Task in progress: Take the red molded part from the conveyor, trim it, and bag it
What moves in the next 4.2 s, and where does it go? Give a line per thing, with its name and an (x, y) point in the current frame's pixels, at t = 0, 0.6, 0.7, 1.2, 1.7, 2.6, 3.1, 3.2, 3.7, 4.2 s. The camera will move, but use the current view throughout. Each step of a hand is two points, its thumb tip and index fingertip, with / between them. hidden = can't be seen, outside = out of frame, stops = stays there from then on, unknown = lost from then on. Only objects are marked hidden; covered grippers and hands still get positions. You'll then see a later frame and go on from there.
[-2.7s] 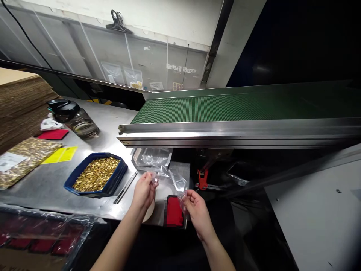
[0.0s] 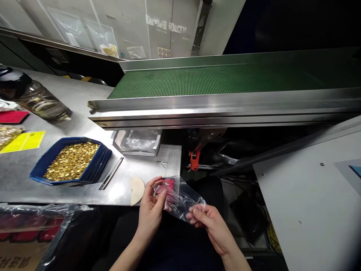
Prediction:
clear plastic bag: (180, 199) (188, 195) (189, 189) (197, 207) (173, 204) (149, 232) (169, 213) (170, 206) (171, 196) (168, 201)
red and black molded part: (166, 192) (166, 192) (166, 192) (166, 192) (166, 192) (165, 192) (189, 210) (173, 223) (180, 210) (169, 204)
left hand: (169, 189)/(161, 178) (187, 218)/(185, 203) (194, 225)/(195, 209) (191, 219)/(186, 220) (160, 205)/(156, 211) (134, 231)/(128, 255) (160, 204)/(148, 224) (163, 198)/(154, 220) (161, 209)/(164, 211) (163, 208)/(167, 206)
right hand: (193, 208)/(189, 210) (189, 205)/(194, 213) (189, 206)/(195, 214) (190, 213)/(196, 223) (190, 217)/(197, 223) (168, 204)/(164, 207) (195, 228)/(195, 224) (189, 243)/(185, 241) (187, 219)/(186, 220) (174, 207)/(173, 210)

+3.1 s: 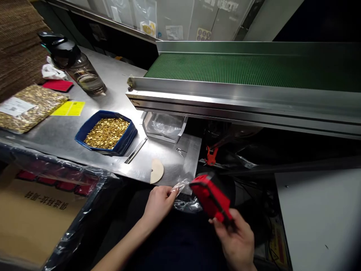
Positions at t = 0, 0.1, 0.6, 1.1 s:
clear plastic bag: (186, 197) (188, 191) (189, 182) (187, 185)
red and black molded part: (212, 199) (194, 207) (201, 197) (192, 189)
left hand: (178, 187)/(166, 202) (183, 182)/(172, 199) (179, 191)/(182, 194) (183, 191)/(186, 190)
right hand: (213, 216)/(213, 213) (205, 229)/(201, 226) (204, 206)/(201, 207) (193, 193)/(190, 195)

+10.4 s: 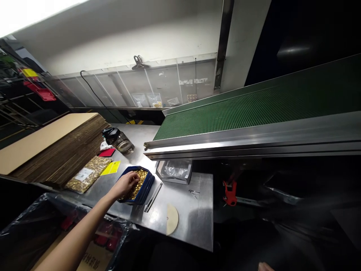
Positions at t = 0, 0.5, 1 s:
small brass inserts: hidden (134, 181) (159, 203)
left hand: (143, 179)/(138, 180) (138, 179)/(134, 183) (160, 201)/(160, 204)

